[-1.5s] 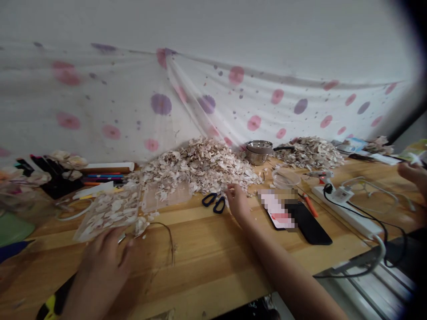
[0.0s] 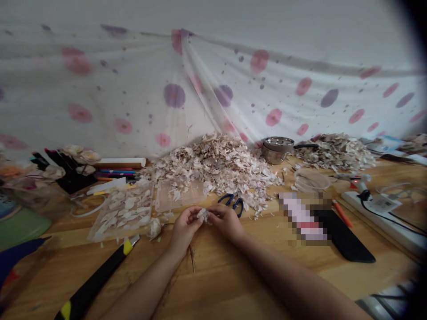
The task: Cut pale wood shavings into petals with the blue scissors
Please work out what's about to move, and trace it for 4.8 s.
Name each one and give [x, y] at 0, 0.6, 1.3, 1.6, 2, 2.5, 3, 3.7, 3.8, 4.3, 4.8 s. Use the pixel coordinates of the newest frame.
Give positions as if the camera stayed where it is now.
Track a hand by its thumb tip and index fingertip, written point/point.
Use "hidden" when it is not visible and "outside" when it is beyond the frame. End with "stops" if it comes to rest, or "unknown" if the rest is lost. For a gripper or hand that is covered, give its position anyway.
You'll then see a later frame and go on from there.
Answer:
blue scissors: [233, 200] [233, 200] [233, 200] [233, 200] [233, 200] [233, 200] [233, 200] [228, 200] [230, 204] [243, 205] [265, 175]
pale wood shaving petal: [203, 214] [205, 215] [204, 217] [199, 216] [201, 216] [204, 217] [202, 215] [190, 210] [189, 210] [182, 209] [177, 206]
left hand: [205, 219]/[201, 210] [204, 218]/[202, 210] [201, 217]/[199, 211] [198, 216]/[199, 211] [199, 224]/[208, 217] [200, 219]/[199, 209] [201, 216]/[201, 213] [191, 212]/[185, 210] [188, 211]/[183, 205] [182, 209]/[185, 203] [181, 207]/[184, 202]
right hand: [207, 215]/[203, 213] [207, 220]/[202, 211] [211, 214]/[208, 209] [215, 215]/[210, 202] [207, 222]/[203, 215] [204, 218]/[205, 216] [202, 222]/[204, 219] [224, 201]/[237, 206] [228, 202]/[240, 206] [243, 207]/[246, 206] [255, 184]/[259, 187]

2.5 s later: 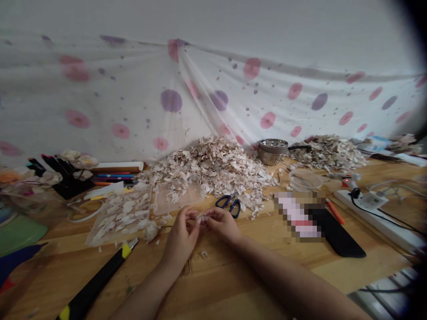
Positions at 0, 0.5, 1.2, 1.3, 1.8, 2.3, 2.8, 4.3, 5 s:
blue scissors: [230, 202] [230, 202] [225, 201] [227, 204] [240, 205] [259, 175] [216, 203] [195, 238] [193, 237]
pale wood shaving petal: [202, 218] [200, 215] [188, 211] [187, 211] [180, 210] [175, 207] [186, 212] [179, 215] [184, 216]
left hand: [198, 219]/[196, 209] [199, 216]/[199, 213] [189, 213]/[183, 211] [186, 212]/[180, 206] [180, 210]/[183, 204] [179, 208]/[182, 203] [190, 212]/[192, 215] [177, 220]/[181, 214] [182, 221]/[186, 221]
right hand: [202, 218]/[203, 217] [200, 222]/[201, 220] [221, 201]/[234, 206] [225, 202]/[238, 206] [240, 206]/[242, 206] [250, 184]/[254, 186] [199, 213]/[207, 208] [186, 256]/[184, 247] [183, 255]/[182, 249]

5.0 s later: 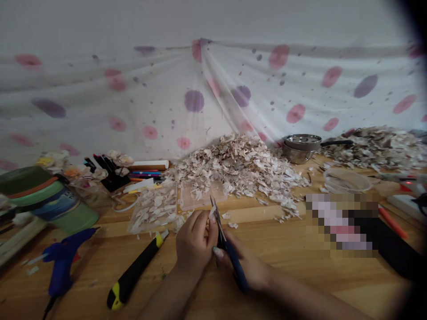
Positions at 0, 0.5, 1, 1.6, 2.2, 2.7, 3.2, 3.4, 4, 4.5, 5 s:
pale wood shaving petal: [212, 213] [212, 215] [211, 214] [210, 214] [206, 211] [203, 211] [200, 211] [199, 211] stops
left hand: [211, 219]/[214, 219] [213, 217]/[216, 221] [212, 216]/[215, 222] [212, 216]/[214, 223] [209, 214]/[212, 225] [205, 213]/[208, 221] [201, 215]/[205, 223] [200, 216]/[203, 226] [200, 217]/[203, 228] [199, 218]/[200, 230] [197, 218]/[198, 229]
right hand: [214, 252]/[211, 246] [217, 249]/[215, 245] [216, 247]/[217, 246] [215, 246]/[221, 247] [217, 247]/[228, 248] [219, 247]/[231, 249] [219, 251]/[234, 250] [221, 252]/[235, 250] [223, 247]/[237, 250] [224, 248]/[239, 250] [226, 248]/[241, 251]

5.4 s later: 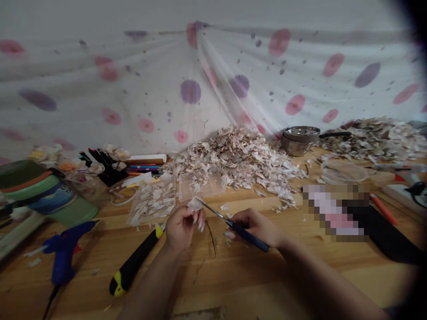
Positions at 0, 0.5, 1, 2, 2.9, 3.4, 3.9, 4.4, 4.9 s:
blue scissors: [229, 222] [231, 223] [234, 221] [243, 219] [244, 219] [241, 220] [238, 221] stops
pale wood shaving petal: [194, 204] [196, 205] [197, 206] [199, 199] [201, 202] [208, 207] [210, 210] stops
left hand: [195, 209]/[195, 221] [195, 211]/[194, 223] [196, 210]/[195, 223] [200, 202]/[202, 207] [202, 203]/[205, 211] [210, 207]/[211, 216] [213, 208]/[214, 216] [216, 210]/[216, 219] [216, 210]/[216, 219]
right hand: [225, 237]/[241, 239] [229, 240]/[244, 240] [232, 238]/[248, 237] [247, 234]/[243, 231] [244, 233]/[248, 233] unknown

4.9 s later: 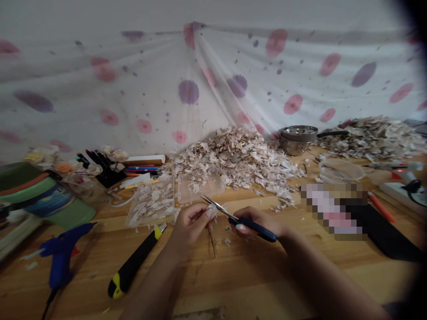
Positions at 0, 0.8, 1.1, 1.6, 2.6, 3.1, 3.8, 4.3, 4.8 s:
blue scissors: [235, 219] [240, 220] [241, 219] [236, 205] [224, 216] [232, 205] [233, 204] [229, 212] [217, 235]
pale wood shaving petal: [211, 212] [213, 214] [214, 214] [223, 208] [225, 210] [226, 211] [227, 211] [196, 193] [205, 200]
left hand: [215, 210]/[215, 219] [217, 213]/[216, 223] [217, 213]/[216, 223] [223, 211]/[226, 207] [219, 221]/[225, 220] [226, 212]/[224, 209] [229, 213]/[224, 212] [194, 197]/[191, 193] [202, 206]/[200, 202]
right hand: [236, 230]/[239, 235] [241, 231]/[251, 233] [240, 228]/[252, 229] [222, 218]/[230, 212] [231, 221]/[237, 223] [231, 214]/[233, 215] [232, 212]/[233, 209] [224, 218]/[224, 223] [209, 246]/[207, 245]

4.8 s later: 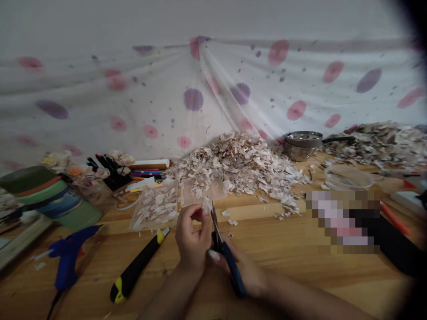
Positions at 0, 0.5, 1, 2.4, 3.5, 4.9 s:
blue scissors: [219, 242] [221, 234] [221, 232] [223, 229] [227, 225] [237, 223]
right hand: [210, 254]/[208, 252] [213, 246]/[210, 245] [215, 244]/[212, 244] [215, 238]/[221, 240] [220, 239]/[234, 241] [235, 236]/[248, 237]

